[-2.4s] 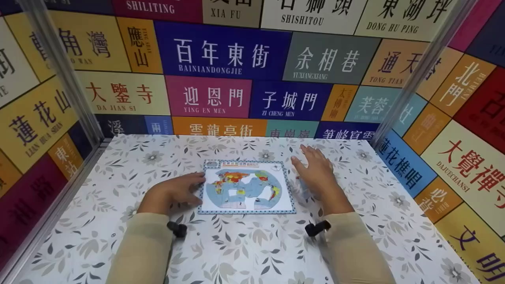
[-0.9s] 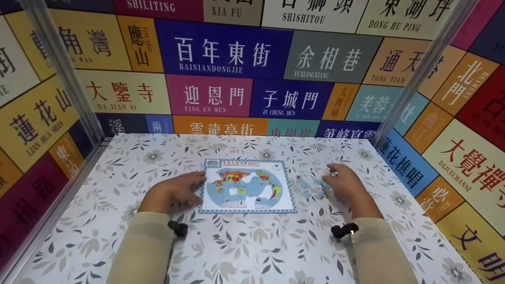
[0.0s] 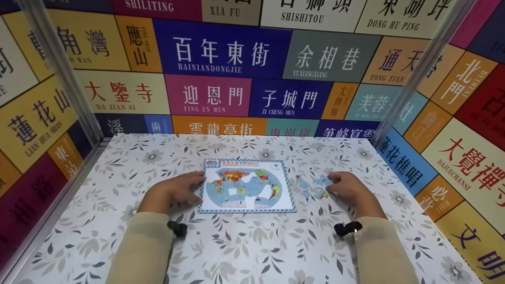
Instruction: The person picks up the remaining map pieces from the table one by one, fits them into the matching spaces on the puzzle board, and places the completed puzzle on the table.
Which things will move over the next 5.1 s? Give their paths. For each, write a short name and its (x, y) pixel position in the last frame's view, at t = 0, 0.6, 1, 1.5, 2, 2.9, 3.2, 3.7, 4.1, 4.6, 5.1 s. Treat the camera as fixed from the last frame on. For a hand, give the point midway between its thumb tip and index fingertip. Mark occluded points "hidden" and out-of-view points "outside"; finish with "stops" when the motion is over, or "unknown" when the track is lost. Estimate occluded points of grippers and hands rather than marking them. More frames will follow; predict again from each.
blue ocean puzzle piece: (324, 181) (324, 182) (325, 181) (322, 176) (307, 173) (278, 171) (272, 176) (270, 184) (269, 188) stops
right hand: (331, 178) (332, 178) (332, 177) (326, 172) (312, 169) (284, 171) (276, 173) (276, 181) (275, 186) stops

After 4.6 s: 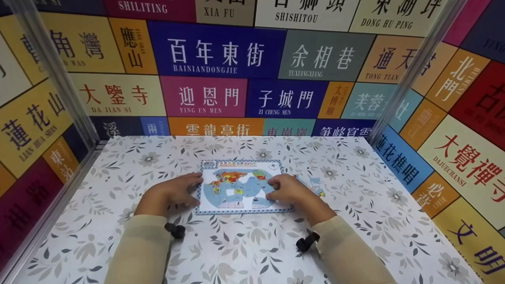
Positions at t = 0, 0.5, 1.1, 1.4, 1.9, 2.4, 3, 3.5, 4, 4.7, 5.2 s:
right hand: (271, 186) (271, 186) (271, 188) (269, 187) (268, 185) (268, 185) (268, 187) (269, 189) (269, 188) (269, 186) (294, 169)

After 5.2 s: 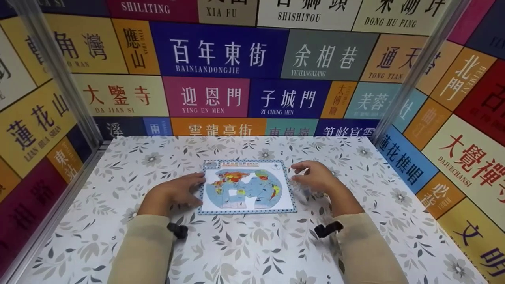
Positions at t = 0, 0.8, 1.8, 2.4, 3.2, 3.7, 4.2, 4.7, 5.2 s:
pale blue puzzle piece: hidden (315, 186) (316, 183) (316, 182) (315, 181) (313, 178) (296, 177) (267, 186) (256, 189)
right hand: (296, 169) (319, 166) (321, 178) (320, 179) (318, 178) (315, 176) (298, 176) (271, 185) (259, 188)

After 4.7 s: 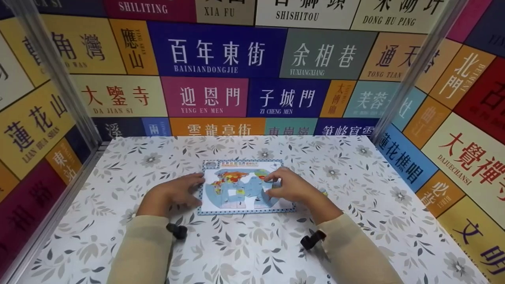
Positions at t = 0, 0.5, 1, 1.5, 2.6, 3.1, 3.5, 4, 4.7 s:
pale blue puzzle piece: (267, 185) (256, 189) (249, 193) (249, 200) stops
right hand: (270, 185) (258, 188) (252, 192) (252, 198) (254, 200) (257, 193) (270, 181) (289, 174) (317, 178)

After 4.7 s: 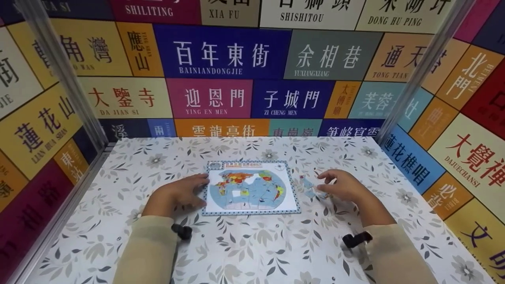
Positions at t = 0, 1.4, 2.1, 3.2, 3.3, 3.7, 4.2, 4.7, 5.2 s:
blue puzzle piece with yellow patch: (321, 193) (322, 193) (312, 188) (235, 183) (231, 183) (221, 179) (214, 176) stops
right hand: (322, 180) (328, 191) (320, 185) (241, 180) (238, 179) (225, 175) (220, 174) stops

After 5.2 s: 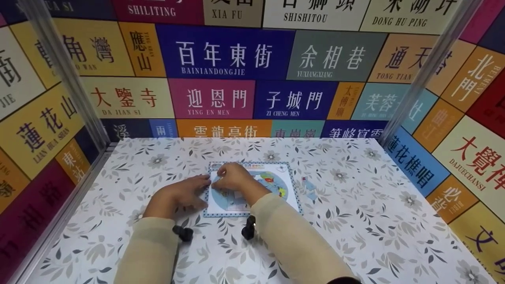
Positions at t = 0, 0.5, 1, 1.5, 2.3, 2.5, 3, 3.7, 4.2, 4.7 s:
right hand: (220, 176) (220, 175) (222, 174) (221, 179) (235, 168) (245, 163) (281, 161) (312, 172) (317, 180) (315, 189)

